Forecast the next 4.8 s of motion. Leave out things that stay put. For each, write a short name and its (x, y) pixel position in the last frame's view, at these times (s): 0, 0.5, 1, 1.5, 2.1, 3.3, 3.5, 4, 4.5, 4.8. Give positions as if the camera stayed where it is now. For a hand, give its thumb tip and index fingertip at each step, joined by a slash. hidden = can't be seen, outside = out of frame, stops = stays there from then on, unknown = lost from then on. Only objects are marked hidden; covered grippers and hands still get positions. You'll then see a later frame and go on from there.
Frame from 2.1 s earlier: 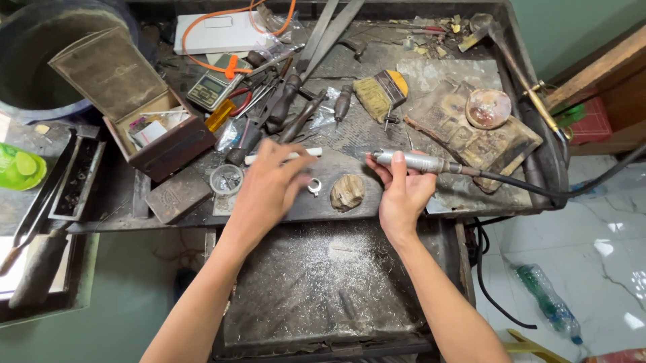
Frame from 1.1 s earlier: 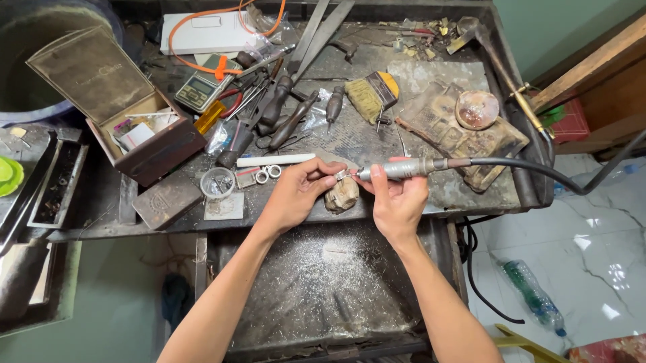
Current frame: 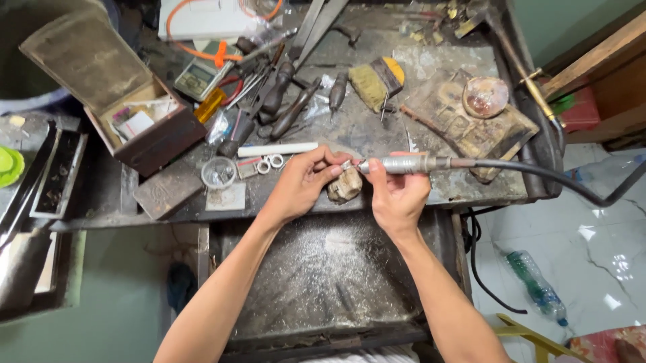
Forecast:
silver rotary tool handpiece: (406, 164) (408, 165) (409, 166) (409, 167) (406, 164) (406, 164) (406, 164) (404, 169) (419, 166) (423, 163)
right hand: (374, 163)/(389, 159) (376, 163)/(393, 159) (379, 163)/(395, 158) (375, 164)/(392, 161) (372, 163)/(388, 160) (370, 162)/(388, 161) (371, 163)/(389, 160) (367, 165)/(387, 164) (391, 155)/(410, 153) (399, 156)/(419, 149)

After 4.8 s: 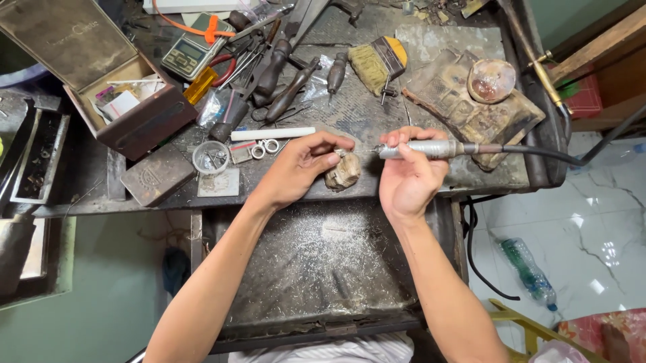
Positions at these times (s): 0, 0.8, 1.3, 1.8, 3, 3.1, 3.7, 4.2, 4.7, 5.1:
silver rotary tool handpiece: (426, 149) (410, 147) (406, 149) (402, 147) (406, 152) (405, 151) (403, 150) (410, 152) (399, 150) (410, 154)
left hand: (338, 157)/(349, 143) (338, 157)/(346, 145) (340, 155)/(341, 149) stops
right hand: (401, 142)/(423, 134) (418, 116)/(399, 142) (405, 119)/(396, 143) (387, 120)/(388, 145) (396, 125)/(395, 148) (393, 125)/(392, 148) (390, 126)/(391, 149) (398, 126)/(397, 149) (384, 126)/(387, 149) (399, 129)/(398, 151)

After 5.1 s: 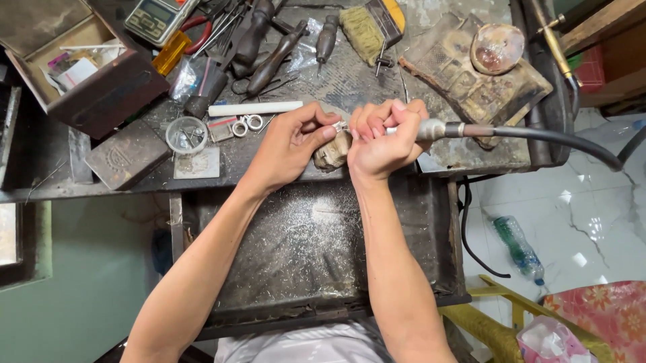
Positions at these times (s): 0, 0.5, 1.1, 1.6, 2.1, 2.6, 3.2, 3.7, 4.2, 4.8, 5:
silver rotary tool handpiece: (407, 129) (405, 130) (410, 131) (408, 131) (405, 130) (398, 130) (394, 129) (406, 132) stops
left hand: (335, 128)/(332, 126) (334, 127)/(331, 125) (333, 127)/(331, 125) (330, 129)/(332, 124) (332, 129)/(332, 125) (334, 130)/(329, 128) (338, 131)/(332, 131) (334, 127)/(337, 121) (336, 129)/(335, 126) (337, 129)/(341, 115) (335, 130)/(340, 123)
right hand: (395, 102)/(393, 126) (393, 102)/(391, 127) (399, 100)/(395, 126) (397, 102)/(395, 127) (394, 102)/(392, 127) (382, 100)/(383, 126) (376, 101)/(379, 127) (391, 105)/(390, 127) (383, 105)/(386, 128) (388, 108)/(390, 128) (391, 106)/(392, 129)

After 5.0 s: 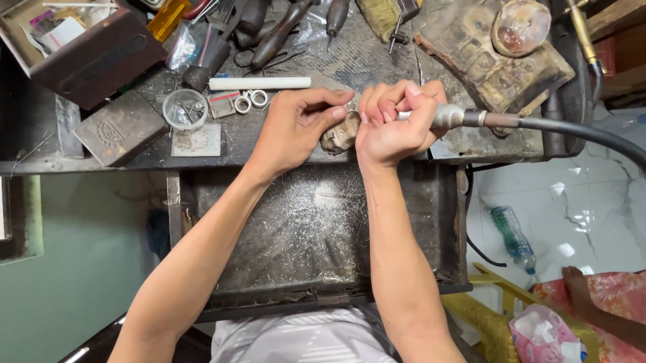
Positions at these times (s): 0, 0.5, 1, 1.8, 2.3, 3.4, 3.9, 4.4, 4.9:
silver ring: (349, 105) (348, 107) (349, 107) (335, 94) (346, 107) stops
left hand: (346, 110)/(351, 103) (346, 113)/(350, 104) (345, 111)/(350, 97) (341, 106)/(339, 80) (341, 113)/(351, 95) (343, 112)/(350, 104) (344, 111)/(350, 105) (346, 112)/(344, 102) (346, 114)/(343, 107)
right hand: (409, 86)/(408, 111) (396, 87)/(399, 111) (406, 89)/(405, 114) (419, 87)/(417, 111) (415, 85)/(415, 109) (401, 82)/(404, 109) (399, 85)/(403, 110) (406, 87)/(406, 112) (401, 87)/(403, 111)

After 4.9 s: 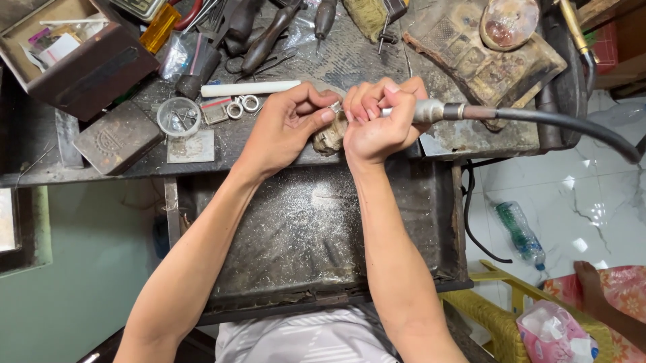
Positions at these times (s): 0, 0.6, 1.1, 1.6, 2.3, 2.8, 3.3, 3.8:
left hand: (335, 112)/(332, 106) (337, 112)/(336, 108) (337, 111)/(334, 107) (330, 112)/(333, 105) (334, 111)/(330, 110) (333, 110)/(331, 110) (333, 113)/(324, 117) (336, 112)/(333, 105)

